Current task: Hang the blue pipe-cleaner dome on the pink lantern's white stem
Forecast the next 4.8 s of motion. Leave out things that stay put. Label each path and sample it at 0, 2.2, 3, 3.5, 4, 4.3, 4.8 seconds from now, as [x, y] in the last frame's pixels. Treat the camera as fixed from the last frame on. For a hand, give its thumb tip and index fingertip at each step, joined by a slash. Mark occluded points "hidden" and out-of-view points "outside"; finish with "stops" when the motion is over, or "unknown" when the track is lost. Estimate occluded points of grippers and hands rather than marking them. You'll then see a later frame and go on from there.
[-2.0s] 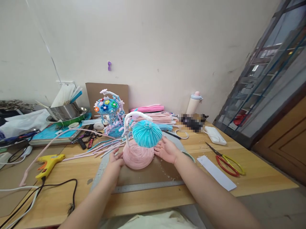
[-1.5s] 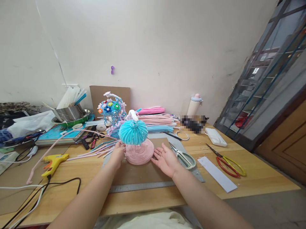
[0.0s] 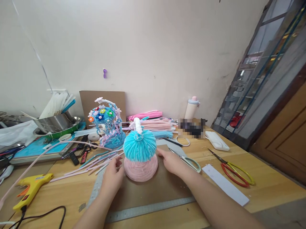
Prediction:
left hand: [125, 167]/[124, 158] [117, 158]/[122, 160] [117, 153]/[118, 155] [115, 153]/[117, 155] [114, 152]/[114, 152] [116, 156]/[115, 154] [113, 157]/[111, 152]
right hand: [163, 158]/[155, 152] [163, 168]/[162, 163] [165, 148]/[165, 150] [168, 146]/[171, 148] [168, 143]/[170, 146] [172, 139]/[175, 147] [170, 141]/[170, 149]

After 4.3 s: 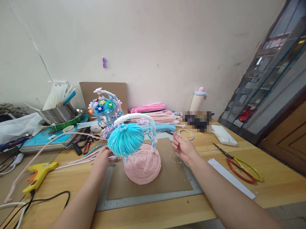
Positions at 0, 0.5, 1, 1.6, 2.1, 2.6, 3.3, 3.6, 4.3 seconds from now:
pipe-cleaner lantern with pink base, white stem and blue dome: [135, 149] [135, 149] [135, 149] [130, 147] [129, 146] [129, 144] [130, 142] stops
left hand: [115, 148]/[115, 146] [112, 149]/[110, 144] [96, 141]/[93, 139] [112, 123]/[111, 123] [111, 120]/[108, 121] [114, 118]/[110, 118] [113, 115]/[114, 117] [110, 109]/[113, 119] [114, 110]/[116, 121]
right hand: [174, 132]/[177, 140] [171, 134]/[171, 142] [167, 131]/[169, 129] [131, 111]/[131, 114] [125, 113]/[127, 115] [127, 113]/[124, 115] [126, 112]/[125, 115] [126, 109]/[124, 114] [123, 110]/[126, 114]

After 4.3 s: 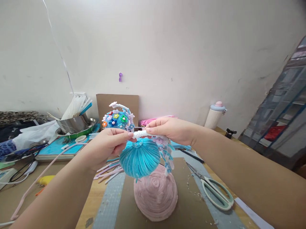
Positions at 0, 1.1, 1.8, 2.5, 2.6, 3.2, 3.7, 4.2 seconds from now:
left hand: [134, 132]/[134, 143] [136, 133]/[137, 145] [135, 129]/[117, 145] [135, 125]/[130, 137] [135, 125]/[128, 137] [136, 130]/[134, 144] [133, 132]/[131, 142] [117, 160]/[106, 150]
right hand: [144, 133]/[146, 138] [155, 131]/[155, 137] [152, 132]/[157, 138] [148, 136]/[153, 138] [149, 135]/[155, 138] [153, 131]/[157, 137] [171, 125]/[165, 132] [176, 141]/[172, 145]

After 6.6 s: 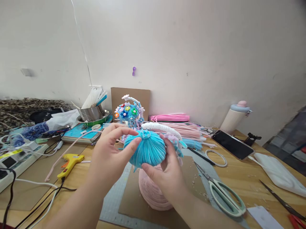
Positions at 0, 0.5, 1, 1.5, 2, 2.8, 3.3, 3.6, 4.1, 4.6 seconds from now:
pipe-cleaner lantern with pink base, white stem and blue dome: [151, 160] [154, 162] [155, 162] [155, 166] stops
left hand: [138, 138]/[137, 136] [150, 135]/[147, 136] [151, 135]/[148, 135] [148, 137]/[146, 139] [145, 137]/[143, 138] [148, 138]/[144, 139] [139, 131]/[137, 132] [141, 135]/[141, 137] [143, 135]/[140, 137] [146, 135]/[143, 137]
right hand: [144, 163]/[162, 136] [151, 167]/[167, 138] [177, 128]/[171, 130] [157, 132]/[153, 131] [158, 134]/[153, 132] [158, 133]/[154, 131] [158, 131]/[155, 129] stops

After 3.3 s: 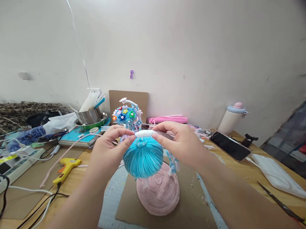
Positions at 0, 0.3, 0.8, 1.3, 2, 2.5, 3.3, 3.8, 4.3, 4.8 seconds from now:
left hand: [135, 136]/[134, 136] [137, 139]/[137, 141] [139, 139]/[137, 141] [141, 139]/[139, 142] [146, 140]/[147, 138] [145, 139]/[145, 138] [145, 139]/[144, 135] stops
right hand: [154, 135]/[151, 133] [153, 134]/[151, 132] [153, 134]/[151, 135] [153, 134]/[151, 134] [153, 134]/[151, 134] [149, 134]/[148, 134] [150, 130]/[150, 135] stops

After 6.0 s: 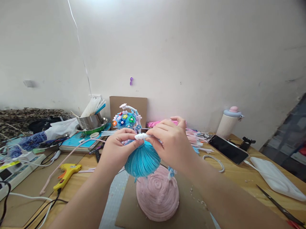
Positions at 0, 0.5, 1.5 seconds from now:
right hand: [148, 136]/[148, 139] [185, 126]/[178, 129] [157, 189]/[153, 158]

